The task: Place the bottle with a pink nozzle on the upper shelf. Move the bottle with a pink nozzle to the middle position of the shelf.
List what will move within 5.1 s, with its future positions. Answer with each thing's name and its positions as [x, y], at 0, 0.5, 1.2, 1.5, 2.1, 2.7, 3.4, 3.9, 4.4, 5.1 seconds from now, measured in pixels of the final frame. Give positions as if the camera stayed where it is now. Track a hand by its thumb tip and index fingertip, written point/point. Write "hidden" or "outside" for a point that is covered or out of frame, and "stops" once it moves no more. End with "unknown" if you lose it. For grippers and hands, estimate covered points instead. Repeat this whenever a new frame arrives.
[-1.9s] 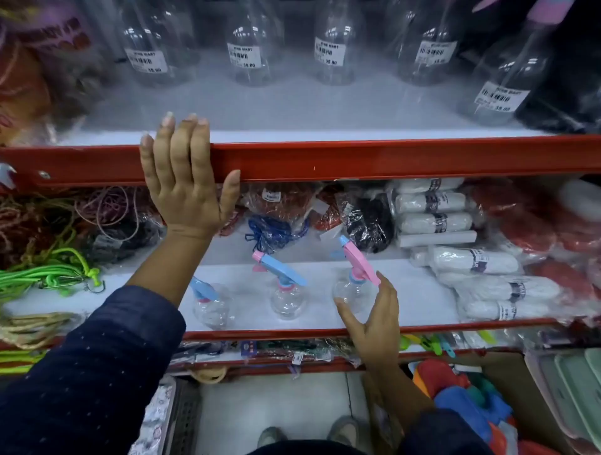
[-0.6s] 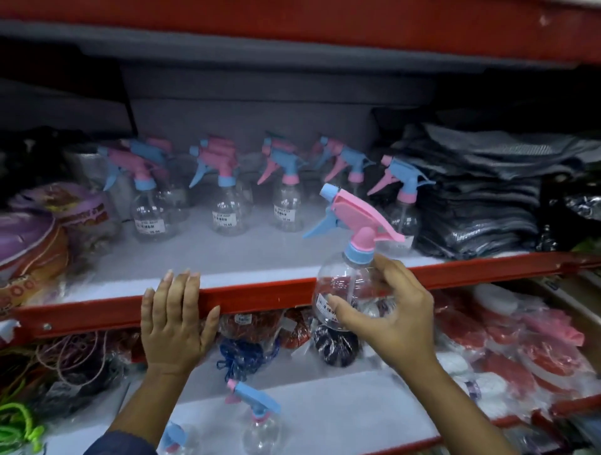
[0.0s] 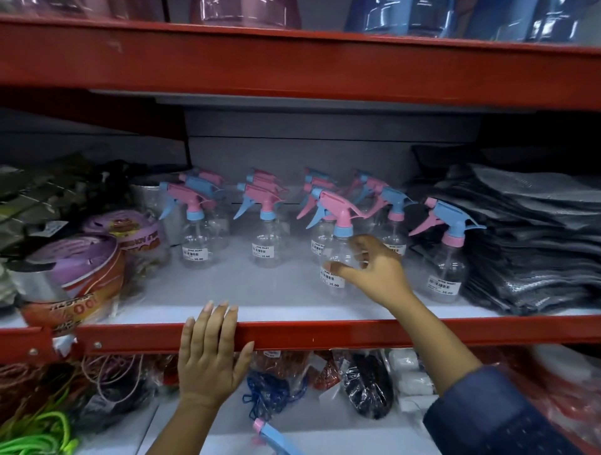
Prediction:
clear spray bottle with blue head and pink trigger: [280, 445] [280, 445] [280, 445] [280, 445] [280, 445] outside [274, 425] [241, 291] [249, 239] [259, 246]
left hand: [247, 330]/[226, 300] [247, 331]/[226, 300] [247, 331]/[226, 300] [248, 331]/[226, 302] [223, 335]/[190, 301] [183, 340]/[160, 308] stops
right hand: [327, 263]/[346, 243] [318, 271]/[345, 241] [325, 265]/[342, 245] [324, 264]/[339, 241] [288, 377]/[324, 325] outside outside/[285, 413] [209, 341]/[241, 286] [228, 260]/[254, 247] [237, 262]/[279, 235]

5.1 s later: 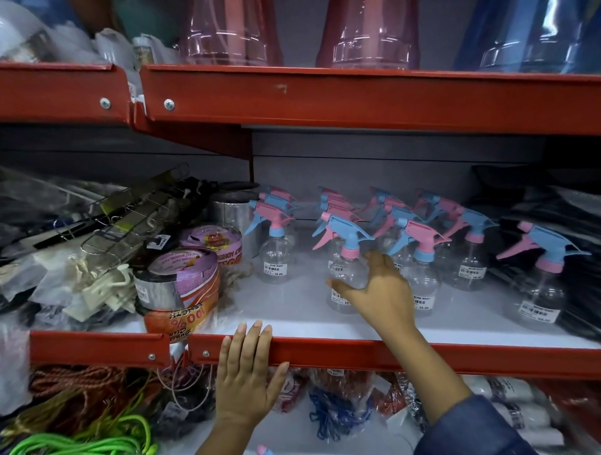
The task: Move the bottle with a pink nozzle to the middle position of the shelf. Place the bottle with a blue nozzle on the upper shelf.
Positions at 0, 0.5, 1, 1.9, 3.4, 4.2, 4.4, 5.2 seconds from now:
clear spray bottle with blue head and pink trigger: [264, 451] [264, 451] [264, 451] [264, 451] [316, 318] [271, 261] stops
left hand: [283, 352]/[262, 319] [283, 352]/[263, 319] [283, 354]/[263, 318] [256, 355]/[238, 324] stops
right hand: [331, 279]/[366, 254] [339, 275]/[357, 256] [333, 288]/[362, 255] outside [294, 365]/[313, 311] [254, 283]/[276, 260] [250, 282]/[282, 248] [264, 277]/[280, 248]

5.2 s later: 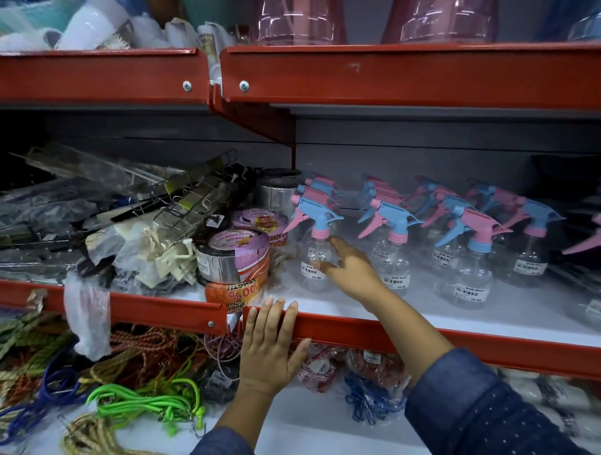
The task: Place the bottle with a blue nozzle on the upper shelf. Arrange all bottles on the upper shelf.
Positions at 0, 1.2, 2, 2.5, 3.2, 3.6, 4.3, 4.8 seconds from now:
clear spray bottle with blue head and pink trigger: [593, 276] [593, 276] [593, 276] [593, 276] [593, 276] [593, 276] [600, 276] [561, 270]
left hand: [306, 331]/[290, 298] [298, 234]/[304, 245] [375, 247]/[377, 249] [385, 236]/[379, 250] [460, 253]/[444, 262] [474, 244]/[448, 263] [572, 257]/[555, 273] [591, 250]/[566, 264]
right hand: [313, 259]/[328, 233] [325, 256]/[336, 243] [405, 260]/[427, 247] [406, 267]/[420, 256] [492, 266]/[503, 254] [492, 271]/[493, 251] outside outside

